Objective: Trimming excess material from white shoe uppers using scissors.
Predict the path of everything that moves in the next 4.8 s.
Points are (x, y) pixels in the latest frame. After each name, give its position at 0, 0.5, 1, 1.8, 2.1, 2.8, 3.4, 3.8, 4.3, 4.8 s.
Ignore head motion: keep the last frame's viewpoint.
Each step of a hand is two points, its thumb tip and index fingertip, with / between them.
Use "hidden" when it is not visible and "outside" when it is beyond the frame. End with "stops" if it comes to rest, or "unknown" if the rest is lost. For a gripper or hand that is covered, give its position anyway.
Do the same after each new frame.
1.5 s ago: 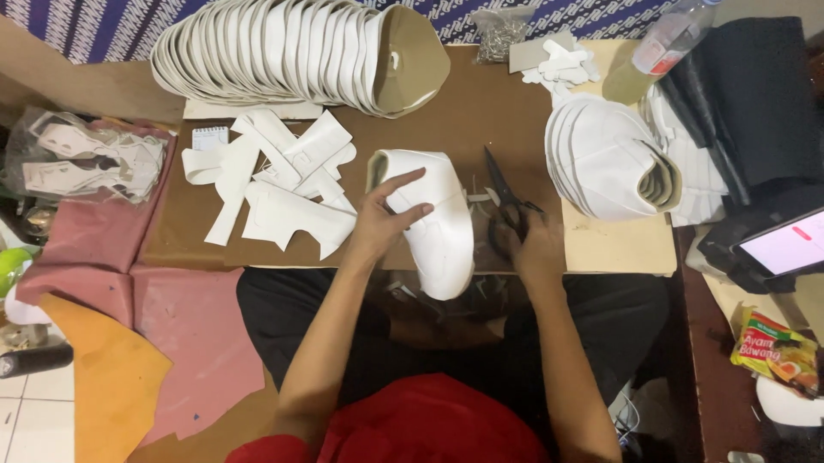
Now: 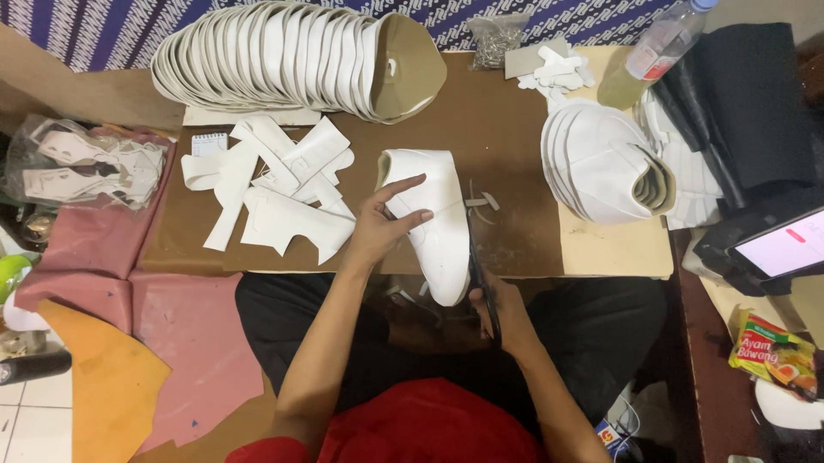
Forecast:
white shoe upper: (431, 221) (447, 226) (459, 215) (435, 234) (432, 228) (430, 232) (432, 242) (435, 240) (458, 213) (463, 223)
large black scissors: (478, 270) (513, 213) (563, 186) (512, 225) (502, 263) (505, 272) (514, 280) (546, 277) (553, 203) (521, 201)
left hand: (435, 219)/(423, 181) (435, 210)/(425, 182) (439, 234)/(446, 209) (460, 221)/(452, 202) (462, 216)/(455, 197) (459, 223)/(463, 202) (463, 243)/(463, 220) (465, 236)/(466, 217) (415, 148)/(438, 155) (448, 209)/(431, 182)
right hand: (472, 286)/(464, 276) (463, 243)/(489, 237) (530, 198)/(520, 202) (485, 248)/(496, 251) (505, 295)/(495, 300) (519, 299)/(493, 303) (502, 305)/(517, 304) (526, 292)/(543, 280) (492, 249)/(512, 225) (475, 239)/(491, 227)

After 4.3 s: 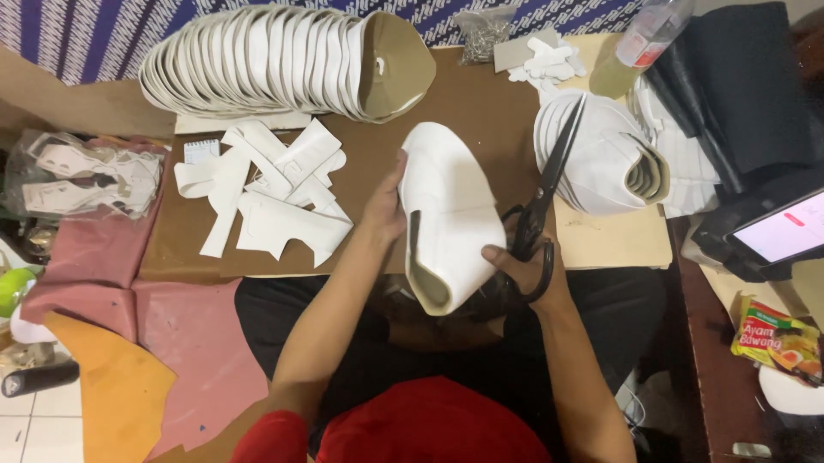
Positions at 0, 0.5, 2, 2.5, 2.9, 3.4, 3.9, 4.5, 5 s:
white shoe upper: (448, 216) (456, 225) (441, 227) (446, 230) (447, 226) (457, 217) (445, 234) (433, 237) (460, 243)
large black scissors: (541, 203) (497, 203) (436, 270) (439, 274) (468, 258) (487, 213) (492, 192) (459, 207) (476, 229)
left hand: (403, 152)/(426, 158) (435, 212)/(420, 186) (438, 207)/(412, 196) (446, 205)/(420, 199) (439, 197)/(422, 199) (402, 201)/(414, 178) (412, 214)/(401, 174) (415, 193)/(390, 163) (386, 220)/(404, 212)
right hand: (482, 251)/(502, 226) (465, 242)/(482, 228) (462, 281)/(469, 284) (476, 288)/(465, 252) (477, 276)/(488, 273) (473, 222)/(507, 215) (515, 175)/(502, 190) (486, 204)/(497, 205) (488, 212)/(473, 211)

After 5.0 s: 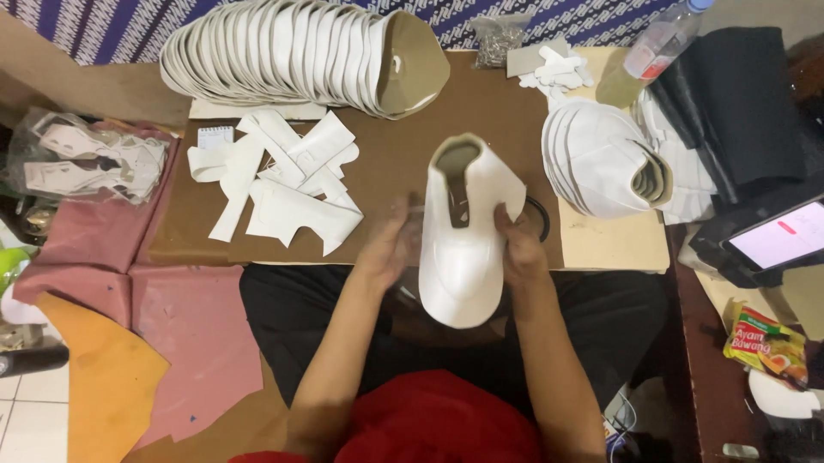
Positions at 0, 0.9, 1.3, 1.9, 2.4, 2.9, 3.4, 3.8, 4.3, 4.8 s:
white shoe upper: (466, 234) (466, 247) (457, 219) (614, 221) (610, 150) (599, 161) (605, 147) (616, 152) stops
large black scissors: (533, 216) (533, 216) (533, 216) (533, 216) (533, 216) (533, 216) (533, 216) (490, 191) (503, 193) (533, 215)
white shoe upper: (412, 63) (412, 63) (412, 63) (412, 63) (412, 63) (412, 63) (412, 63) (404, 55) (428, 75) (484, 157)
left hand: (401, 206)/(416, 201) (431, 229)/(445, 222) (353, 206)/(409, 179) (582, 201)/(581, 204) (586, 120)/(558, 127) (568, 137)/(566, 126) (423, 104)/(408, 86) (387, 46)/(381, 31) (412, 129)/(411, 120) (430, 214)/(438, 165)
right hand: (501, 202)/(486, 201) (518, 237)/(503, 223) (562, 255)/(532, 236) (687, 210)/(681, 206) (662, 121)/(660, 135) (591, 161)/(626, 127) (602, 158)/(632, 147) (503, 239)/(521, 225) (509, 228)/(523, 207) (558, 183)/(488, 187)

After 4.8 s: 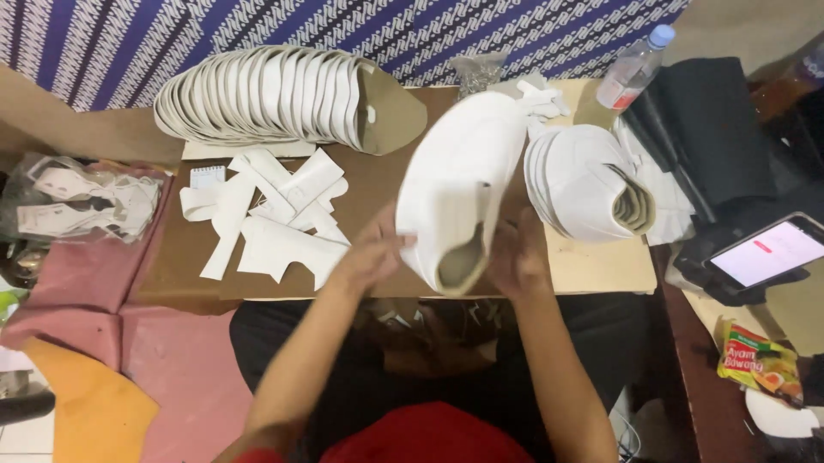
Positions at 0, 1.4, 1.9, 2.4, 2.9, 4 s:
large black scissors: (505, 244) (497, 254) (470, 313) (473, 305) (479, 312) (473, 323)
white shoe upper: (461, 190) (395, 209) (404, 198) (417, 209) (422, 211) (423, 223)
left hand: (415, 244)/(422, 196) (402, 246)/(393, 211) (401, 243)/(402, 212) (414, 256)/(416, 228) (417, 257)/(419, 224) (412, 269)/(419, 224)
right hand: (536, 212)/(471, 216) (481, 310)/(488, 281) (470, 359)/(460, 345) (477, 362)/(456, 336) (512, 364)/(463, 359) (500, 380)/(469, 378)

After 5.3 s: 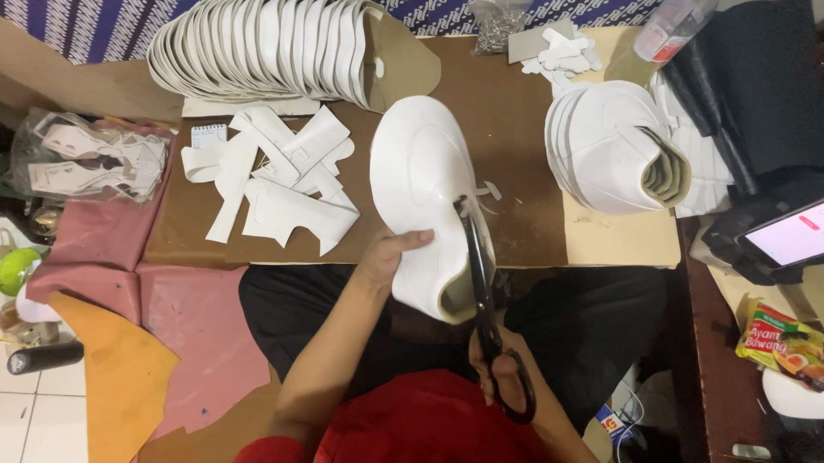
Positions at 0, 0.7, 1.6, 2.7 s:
large black scissors: (485, 309) (525, 204) (529, 204) (488, 307)
white shoe upper: (430, 203) (439, 196) (445, 215) (427, 221)
left hand: (424, 242)/(439, 220) (447, 248)/(443, 211) (447, 247)/(446, 201) (437, 234)/(449, 223)
right hand: (513, 367)/(479, 364) (467, 229)/(500, 215) (478, 233)/(502, 227) (513, 359)/(482, 350)

